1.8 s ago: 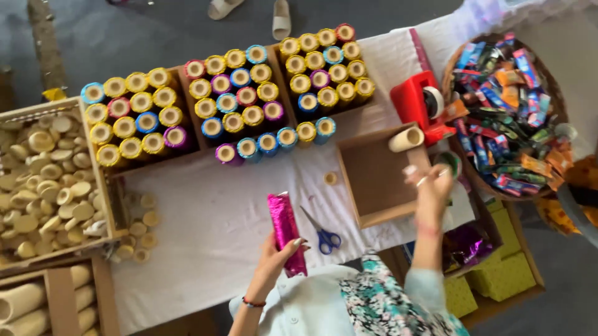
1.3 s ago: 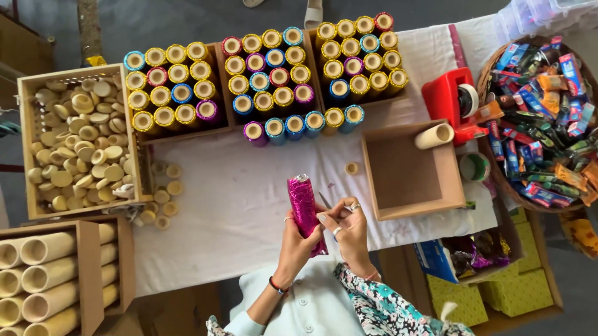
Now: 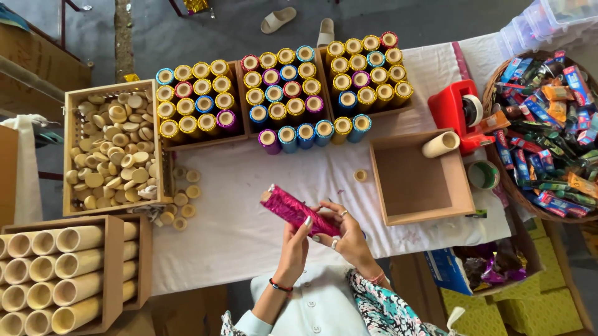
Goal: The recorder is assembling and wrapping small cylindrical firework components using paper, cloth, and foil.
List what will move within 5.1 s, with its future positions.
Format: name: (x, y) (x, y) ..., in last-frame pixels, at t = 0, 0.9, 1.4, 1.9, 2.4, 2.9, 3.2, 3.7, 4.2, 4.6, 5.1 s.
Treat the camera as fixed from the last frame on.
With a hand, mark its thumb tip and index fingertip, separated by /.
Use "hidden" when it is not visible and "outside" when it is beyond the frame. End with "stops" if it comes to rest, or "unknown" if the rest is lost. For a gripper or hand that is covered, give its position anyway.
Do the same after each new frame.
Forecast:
magenta foil-wrapped tube: (301, 213) (321, 240) (307, 208) (309, 213) (318, 221) (301, 198) (292, 188) (282, 172) (247, 196) (259, 199) (273, 191)
left hand: (308, 221)/(306, 208) (321, 263)/(321, 234) (310, 219)/(285, 198) (324, 231)/(313, 220) (331, 238)/(317, 221) (300, 205)/(312, 201) (284, 190)/(310, 186) (285, 196)/(270, 179) (245, 191)/(243, 183) (255, 196)/(259, 179) (270, 196)/(270, 181)
right hand: (314, 237)/(320, 203) (324, 255)/(348, 223) (318, 239)/(322, 215) (308, 222)/(311, 200) (310, 217)/(317, 203) (309, 178)/(310, 165) (300, 164)/(300, 157) (310, 169)/(306, 170) (275, 218)/(277, 212) (265, 199)/(263, 182) (276, 195)/(277, 180)

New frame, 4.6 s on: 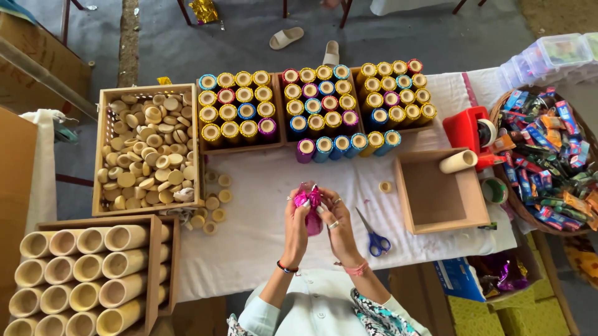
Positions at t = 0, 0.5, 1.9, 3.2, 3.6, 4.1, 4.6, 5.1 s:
left hand: (306, 204)/(309, 188) (305, 204)/(305, 190) (304, 215)/(303, 197) (291, 215)/(290, 194) (304, 211)/(303, 194) (303, 211)/(303, 195) (302, 211)/(306, 202) (307, 217)/(310, 202)
right hand: (319, 207)/(315, 190) (312, 204)/(311, 189) (310, 207)/(313, 201) (309, 209)/(314, 200) (310, 209)/(312, 202) (309, 206)/(311, 204) (309, 206)/(315, 203) (315, 201)/(316, 200)

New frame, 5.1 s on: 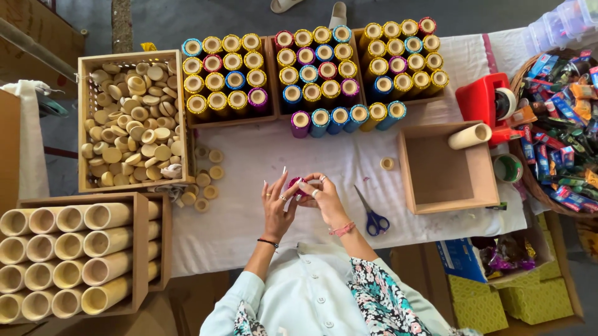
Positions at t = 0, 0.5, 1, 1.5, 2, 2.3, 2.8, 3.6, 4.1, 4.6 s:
left hand: (296, 198)/(299, 183) (293, 185)/(295, 176) (301, 187)/(298, 183) (300, 191)/(297, 188) (300, 188)/(298, 184) (299, 187)/(297, 183) (298, 187)/(296, 183) (296, 187)/(294, 183) (295, 187)/(295, 184) (295, 182)/(290, 178)
right hand: (304, 182)/(306, 181) (301, 185)/(304, 181) (450, 161)/(454, 160) (516, 126)/(519, 127) (520, 126)/(518, 129) (520, 136)/(524, 134) (513, 145)/(518, 145) (305, 189)/(311, 181) stops

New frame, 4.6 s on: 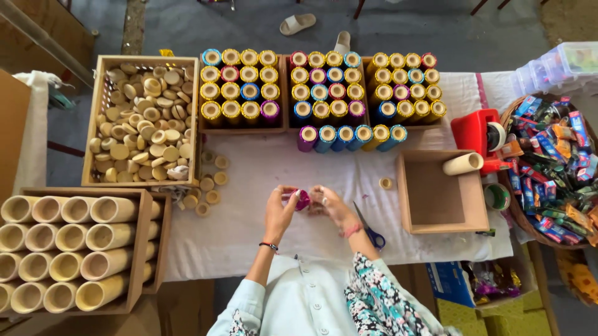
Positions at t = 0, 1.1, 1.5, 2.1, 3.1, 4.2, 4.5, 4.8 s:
round wooden cap: (385, 183) (385, 183) (385, 183) (385, 183) hidden (305, 200) stops
left hand: (297, 196)/(291, 192) (300, 194)/(303, 185) (296, 194)/(297, 194) (292, 196)/(293, 196) (296, 198)/(297, 188) (295, 197)/(302, 186) stops
right hand: (306, 199)/(308, 200) (312, 198)/(309, 186) (305, 195)/(303, 187) (308, 193)/(303, 189) (368, 185)/(377, 171) (309, 210)/(306, 205) stops

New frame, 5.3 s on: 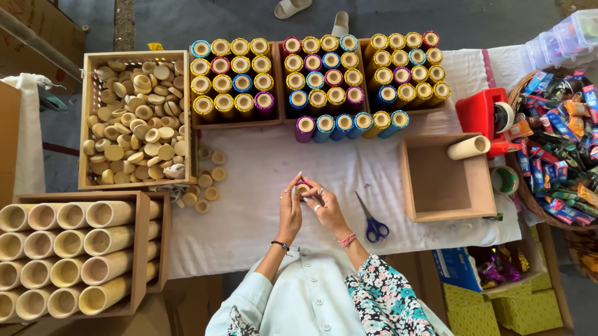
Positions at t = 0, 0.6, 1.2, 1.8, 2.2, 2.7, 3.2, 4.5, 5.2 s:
magenta foil-wrapped tube: (303, 190) (304, 192) (307, 185) (290, 169) (286, 135) stops
round wooden cap: (303, 189) (303, 191) (311, 181) (290, 160) (287, 131) stops
left hand: (296, 189)/(300, 176) (296, 189)/(300, 176) (295, 204)/(284, 177) (300, 183)/(284, 168) (294, 147)/(275, 134) (287, 144)/(277, 133) (292, 155)/(274, 139) unknown
right hand: (307, 200)/(304, 196) (303, 205)/(309, 179) (305, 196)/(314, 176) (315, 196)/(324, 178) (333, 203)/(332, 193) (333, 203)/(331, 194) (334, 203)/(331, 195) (330, 203)/(327, 198) (320, 209)/(319, 204)

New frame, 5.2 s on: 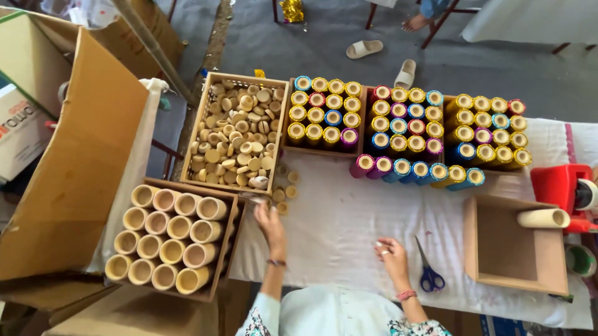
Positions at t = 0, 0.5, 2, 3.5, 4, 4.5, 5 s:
small white cloth rag: (259, 200) (357, 228) (393, 236) (402, 240) (410, 242) (411, 245) (403, 263)
round wooden cap: hidden (269, 207) hidden hidden hidden (385, 229) (395, 232)
left hand: (275, 211)/(270, 201) (290, 222)/(279, 209) (379, 232)/(381, 223) (363, 234)/(373, 228) (374, 244)/(383, 235) (380, 239)/(381, 226) (390, 239)/(390, 226)
right hand: (381, 244)/(380, 238) (358, 239)/(361, 233) (403, 245)/(403, 225) (401, 260)/(396, 238) (404, 260)/(397, 238) (406, 260)/(405, 242) (409, 257)/(403, 246)

